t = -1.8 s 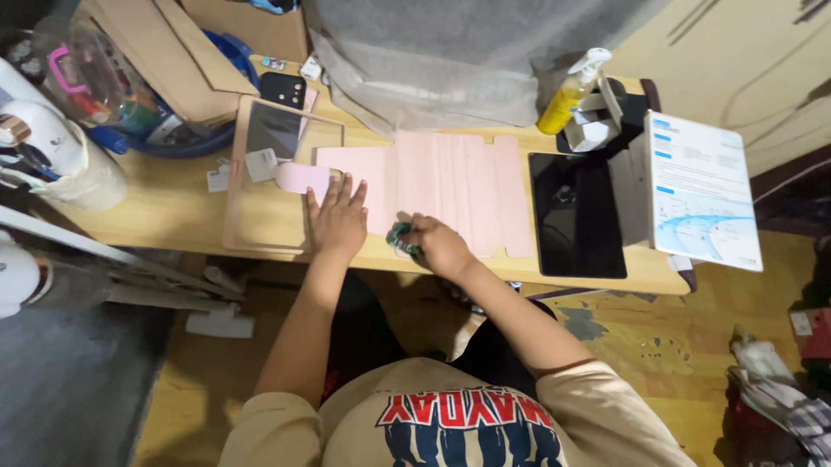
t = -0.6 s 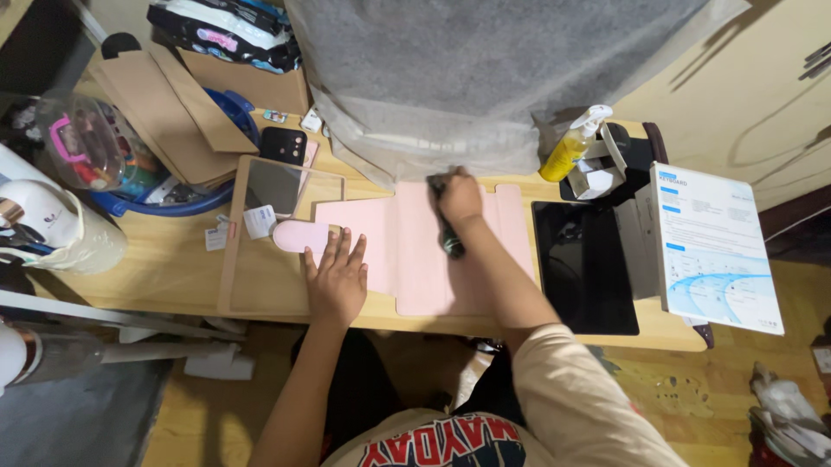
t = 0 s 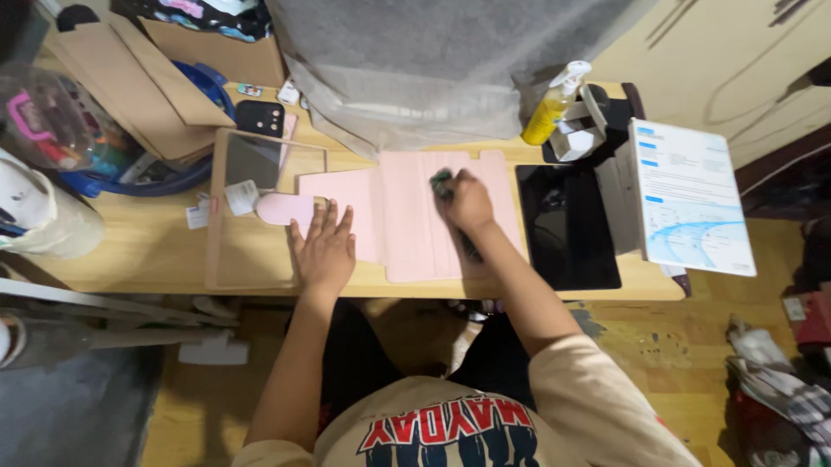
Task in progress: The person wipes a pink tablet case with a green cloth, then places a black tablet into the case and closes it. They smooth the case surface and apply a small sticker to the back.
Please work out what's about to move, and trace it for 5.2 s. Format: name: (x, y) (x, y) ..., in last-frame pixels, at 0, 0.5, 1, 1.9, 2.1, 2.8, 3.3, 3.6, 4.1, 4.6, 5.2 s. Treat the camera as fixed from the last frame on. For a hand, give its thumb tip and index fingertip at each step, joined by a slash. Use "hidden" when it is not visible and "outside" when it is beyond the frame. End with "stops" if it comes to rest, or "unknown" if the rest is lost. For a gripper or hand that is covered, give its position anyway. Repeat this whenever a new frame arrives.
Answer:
green checked cloth: (451, 208) (445, 257) (441, 214) (449, 218) (454, 257) (399, 248) (389, 260) (372, 206) (364, 251) (360, 235) (325, 248)
left hand: (352, 237)/(348, 208) (353, 235)/(349, 207) (353, 239)/(349, 210) (353, 232)/(348, 203) (352, 230)/(347, 201) (282, 246)/(248, 219) (319, 210)/(296, 180) (328, 218)/(305, 184) (318, 218)/(295, 184) (283, 220)/(272, 184) (273, 221)/(251, 189)
right hand: (435, 188)/(439, 181) (440, 256)/(436, 245) (439, 181)/(429, 174) (441, 181)/(433, 174) (450, 236)/(443, 228) (398, 258)/(398, 251) (387, 265)/(377, 253) (360, 184)/(356, 175) (362, 249)/(343, 239) (363, 229)/(347, 217) (328, 250)/(313, 235)

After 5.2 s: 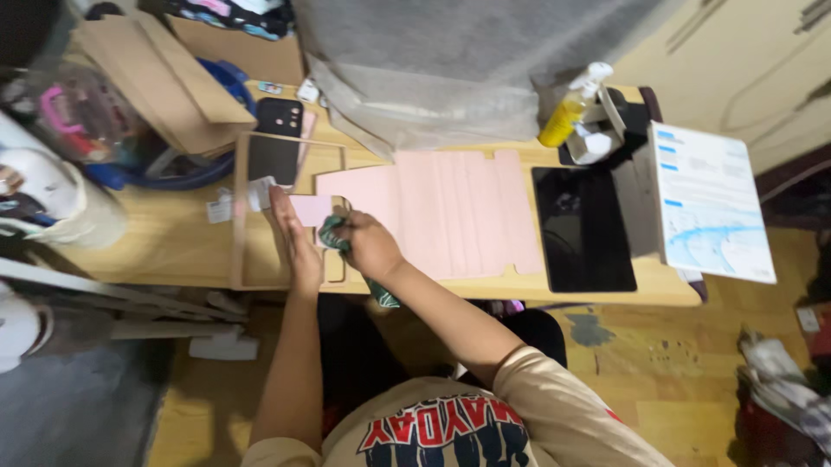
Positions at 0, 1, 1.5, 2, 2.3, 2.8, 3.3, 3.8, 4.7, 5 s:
pink tablet case: (387, 211) (387, 211) (388, 217) (347, 198) (300, 208) (330, 195) (445, 219) (415, 269) (373, 257) (371, 255)
green checked cloth: (345, 246) (406, 286) (565, 247) (543, 266) (489, 256) (512, 268) (575, 268) (353, 215) (323, 190) (345, 183)
left hand: (297, 217)/(276, 185) (305, 209)/(255, 187) (229, 223)/(235, 223) (21, 208)/(51, 149) outside/(27, 167) (100, 176)/(131, 143) (309, 90)/(337, 79) (262, 211)/(282, 164) (228, 227)/(270, 181) (231, 234)/(272, 185)
right hand: (348, 248)/(334, 233) (407, 285)/(392, 269) (585, 214)/(585, 207) (551, 227)/(549, 222) (473, 213)/(479, 208) (499, 231)/(492, 232) (572, 230)/(574, 233) (372, 227)/(358, 212) (346, 194)/(328, 178) (359, 179)/(344, 165)

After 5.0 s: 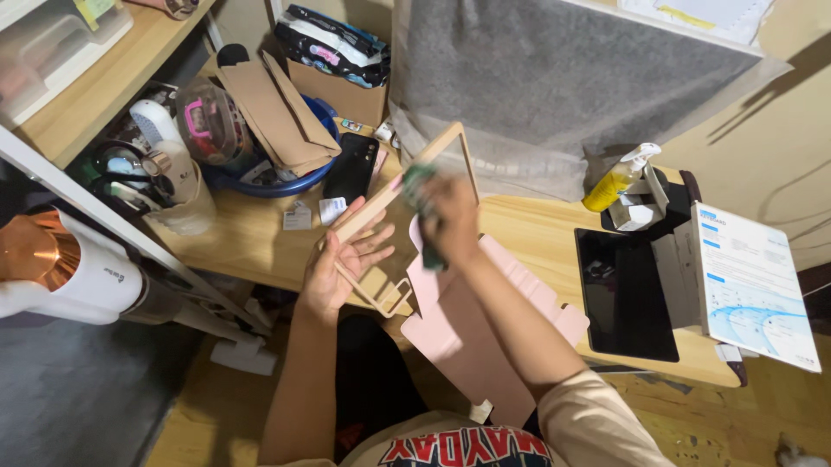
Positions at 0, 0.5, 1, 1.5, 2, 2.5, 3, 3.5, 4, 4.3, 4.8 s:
pink tablet case: (441, 266) (444, 266) (444, 263) (442, 265) (446, 265) (432, 281) (420, 281) stops
green checked cloth: (422, 208) (385, 214) (373, 247) (397, 226) (366, 262) (432, 247) (391, 242) (386, 241) (378, 223) (396, 239) (470, 249)
left hand: (328, 232)/(360, 201) (334, 231)/(365, 204) (336, 223)/(362, 200) (317, 229)/(350, 207) (322, 221)/(352, 201) (300, 236)/(323, 219) (304, 240)/(312, 222) (312, 239)/(315, 223) (314, 241)/(317, 225) (314, 240)/(317, 224) (299, 247)/(306, 222)
right hand: (433, 206)/(424, 192) (398, 245)/(386, 223) (392, 242)/(378, 231) (410, 251)/(396, 237) (384, 286)/(358, 269) (433, 228)/(420, 210) (404, 251)/(387, 243) (397, 249)/(377, 238) (386, 223)/(368, 214) (406, 247)/(389, 241) (468, 226)/(464, 219)

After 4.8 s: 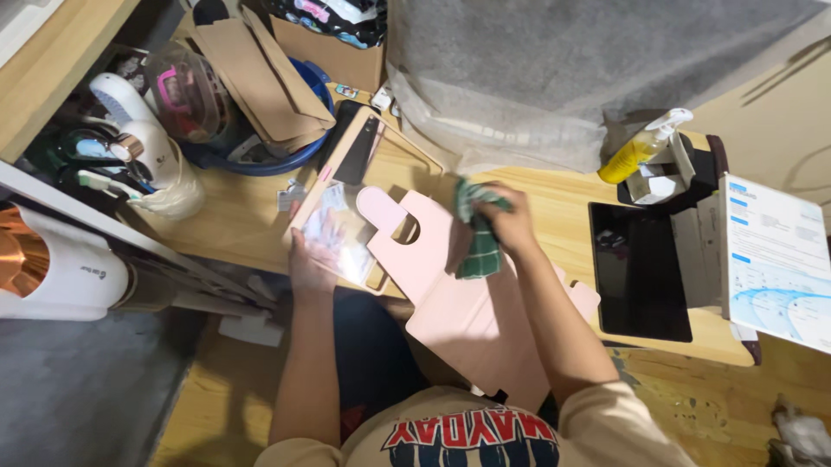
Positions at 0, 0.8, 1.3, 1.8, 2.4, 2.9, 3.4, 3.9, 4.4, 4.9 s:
pink tablet case: (426, 266) (497, 218) (491, 276) (479, 273) (476, 275) (475, 274) (474, 276) (471, 273) (472, 266) (478, 262)
green checked cloth: (478, 231) (612, 257) (625, 285) (593, 280) (501, 253) (468, 249) (504, 240) (533, 269) (539, 323) (460, 338)
left hand: (291, 233)/(297, 203) (464, 163)/(465, 113) (478, 346)/(518, 341) (421, 260)/(405, 265) (425, 245)/(418, 256) (424, 246)/(419, 251) (421, 247)/(416, 249) (418, 241)/(412, 245) (415, 233)/(409, 231) (413, 230)/(407, 229)
right hand: (476, 205)/(472, 198) (632, 232)/(633, 226) (649, 260)/(653, 255) (608, 252)/(613, 245) (494, 247)/(494, 240) (466, 263)/(461, 247) (504, 231)/(501, 222) (533, 236)/(536, 236) (532, 294)/(537, 291) (453, 334)/(445, 327)

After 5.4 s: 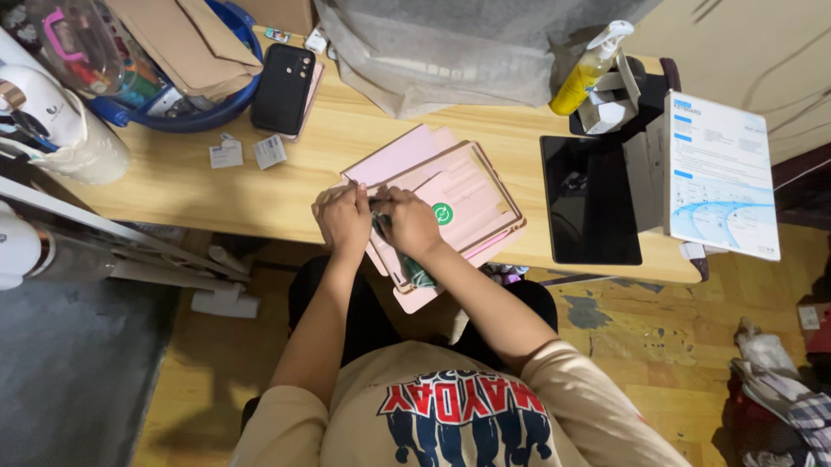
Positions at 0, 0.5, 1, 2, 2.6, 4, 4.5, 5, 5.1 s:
pink tablet case: (432, 214) (432, 219) (427, 220) (428, 220) (430, 217) (437, 194) (429, 204) (438, 189) (445, 183)
green checked cloth: (400, 246) (443, 225) (409, 234) (398, 252) (514, 207) (483, 181) (495, 209) (511, 222) (507, 222)
left hand: (363, 187)/(362, 196) (363, 192)/(360, 192) (365, 194)/(361, 193) (355, 191)/(356, 200) (373, 181)/(366, 194) (367, 115)/(345, 100) (381, 177)/(357, 158) (373, 137)/(382, 126) (388, 134)/(387, 115)
right hand: (381, 224)/(374, 214) (439, 207)/(439, 198) (404, 212)/(403, 200) (382, 234)/(371, 222) (515, 170)/(522, 165) (480, 113)/(482, 108) (474, 146)/(483, 145) (501, 164)/(495, 166) (504, 166)/(498, 168)

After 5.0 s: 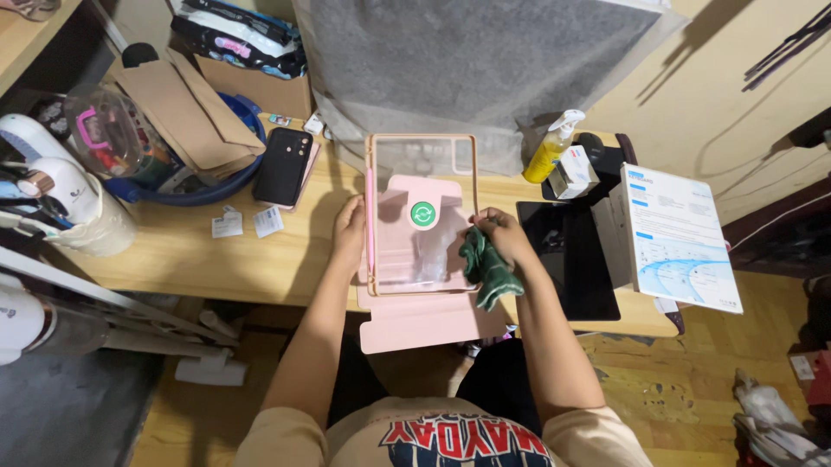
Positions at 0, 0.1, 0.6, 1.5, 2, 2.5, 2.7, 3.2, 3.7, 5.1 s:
pink tablet case: (422, 240) (429, 234) (425, 243) (399, 259) (408, 265) (429, 280) (428, 277) (429, 257) (424, 273) (443, 280)
green checked cloth: (490, 267) (487, 267) (472, 280) (453, 278) (433, 285) (461, 256) (456, 247) (468, 215) (474, 296) (461, 224)
left hand: (363, 197)/(371, 187) (376, 194)/(375, 178) (383, 185)/(396, 179) (349, 202)/(367, 207) (371, 192)/(387, 194) (418, 258)/(420, 259) (416, 236)/(417, 238) (395, 196)/(414, 209) (444, 265)/(420, 264) (449, 253)/(453, 232)
right hand: (477, 216)/(472, 218) (480, 218)/(475, 220) (472, 230)/(467, 231) (431, 231)/(433, 225) (402, 250)/(425, 207) (436, 225)/(436, 176) (435, 209)/(447, 175) (471, 129)/(453, 142) (465, 217)/(451, 227) (468, 238)/(462, 216)

